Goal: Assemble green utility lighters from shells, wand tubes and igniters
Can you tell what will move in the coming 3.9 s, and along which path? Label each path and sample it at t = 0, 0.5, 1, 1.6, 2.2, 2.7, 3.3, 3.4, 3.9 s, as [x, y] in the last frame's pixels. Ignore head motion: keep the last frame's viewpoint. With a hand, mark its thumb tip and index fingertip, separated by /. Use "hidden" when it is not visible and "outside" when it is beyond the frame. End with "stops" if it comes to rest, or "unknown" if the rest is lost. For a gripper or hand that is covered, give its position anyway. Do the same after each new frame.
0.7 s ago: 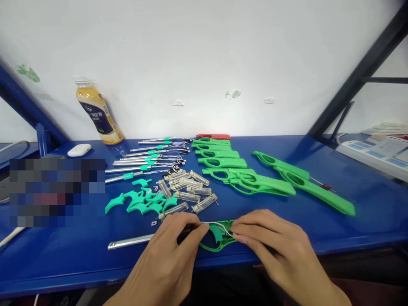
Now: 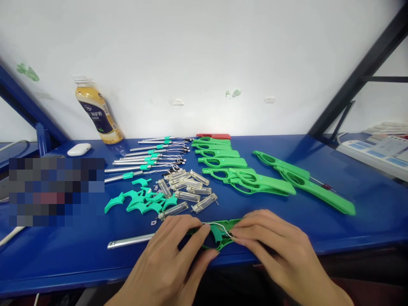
left hand: [206, 245]/[213, 230] [205, 244]/[211, 227] [203, 241]/[213, 228] [203, 241]/[213, 229] [203, 242]/[213, 228] [203, 241]/[214, 229] [208, 248]/[217, 229] [207, 245]/[217, 228] [181, 240]/[196, 225]
right hand: [239, 239]/[232, 238] [236, 245]/[233, 244] [237, 239]/[230, 237] [236, 233]/[229, 234] [234, 236]/[231, 235] [236, 237]/[228, 234] [236, 241]/[230, 239] [236, 242]/[230, 239] [235, 240]/[230, 226]

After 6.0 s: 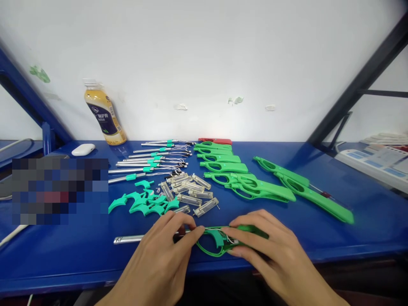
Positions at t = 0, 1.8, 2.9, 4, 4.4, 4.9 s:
clear lighter fuel tank: [207, 207] [217, 180] [203, 191] [255, 221] [243, 221] [243, 228]
left hand: [185, 234]/[207, 229] [157, 209]/[150, 222] [200, 189]/[186, 195] [204, 228]/[220, 222] [205, 227]/[219, 230] [206, 228]/[219, 232]
right hand: [234, 247]/[222, 230] [223, 184]/[219, 180] [214, 194]/[215, 201] [237, 220]/[235, 230] [234, 219]/[239, 237] [231, 227]/[234, 245]

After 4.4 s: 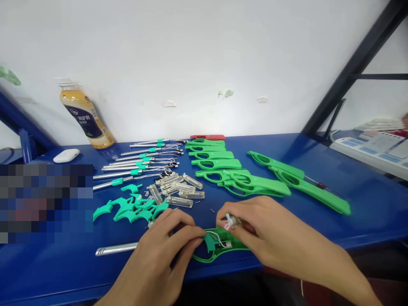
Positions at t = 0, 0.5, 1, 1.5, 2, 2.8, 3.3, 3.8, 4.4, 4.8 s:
green lighter body with metal wand: [214, 244] [212, 245] [208, 246] [209, 246] [209, 245] [211, 243] [216, 242] [222, 239] [223, 241] [224, 242]
clear lighter fuel tank: [234, 222] [235, 230] [211, 226] [236, 220] [231, 245] [236, 248] [243, 238] [245, 219] [242, 223] [233, 226]
left hand: [194, 232]/[209, 234] [194, 232]/[209, 236] [193, 233]/[205, 240] [195, 234]/[206, 239] [195, 234]/[208, 238] [197, 231]/[211, 224] [209, 221]/[221, 228] [210, 226]/[218, 234] [216, 224]/[226, 227] [213, 224]/[222, 236]
right hand: [225, 221]/[231, 239] [222, 229]/[226, 248] [218, 233]/[231, 246] [229, 229]/[241, 230] [228, 227]/[228, 238] [222, 227]/[220, 228] [226, 228]/[220, 223] [245, 221]/[235, 217] [239, 227]/[232, 222] [236, 232]/[229, 225]

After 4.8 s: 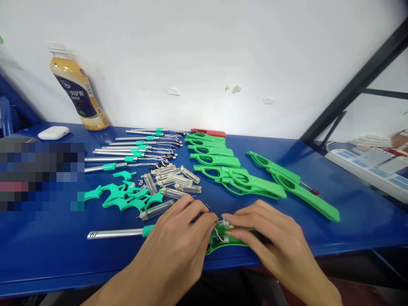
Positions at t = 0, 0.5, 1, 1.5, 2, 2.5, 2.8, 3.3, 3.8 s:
left hand: [208, 220]/[217, 233] [207, 223]/[214, 236] [211, 218]/[218, 224] [202, 224]/[217, 227] [220, 242]/[223, 225] [216, 240]/[222, 232] [217, 240]/[224, 232] [216, 237]/[222, 217] [218, 239]/[223, 226]
right hand: [231, 229]/[225, 222] [230, 230]/[225, 222] [230, 228]/[226, 224] [228, 230]/[224, 225] [235, 223]/[227, 221] [235, 230]/[224, 222] [235, 229]/[223, 223] [235, 229]/[225, 224] [235, 230]/[231, 233]

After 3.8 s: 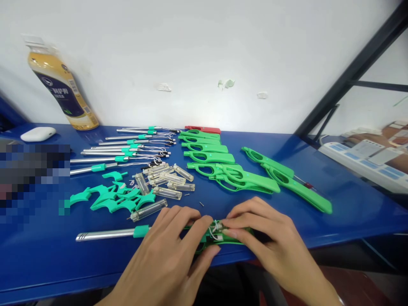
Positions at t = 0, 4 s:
green lighter body with metal wand: [214, 237] [197, 238]
green lighter cover shell: [249, 180] [217, 229]
right hand: [228, 228]/[223, 231] [243, 236]/[230, 211]

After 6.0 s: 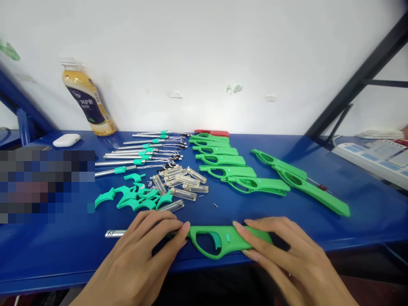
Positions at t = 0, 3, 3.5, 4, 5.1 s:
green lighter body with metal wand: [209, 242] [203, 247] hidden hidden [192, 236]
green lighter cover shell: [226, 239] [225, 241] hidden hidden [205, 231]
red-handled screwdriver: hidden hidden [324, 184] [319, 183] [255, 202]
left hand: [171, 239]/[193, 229] [173, 249]/[183, 235] unknown
right hand: [252, 249]/[234, 224] [243, 244]/[237, 228] [339, 190]/[332, 185] [322, 184]/[320, 187] [250, 207]/[241, 207]

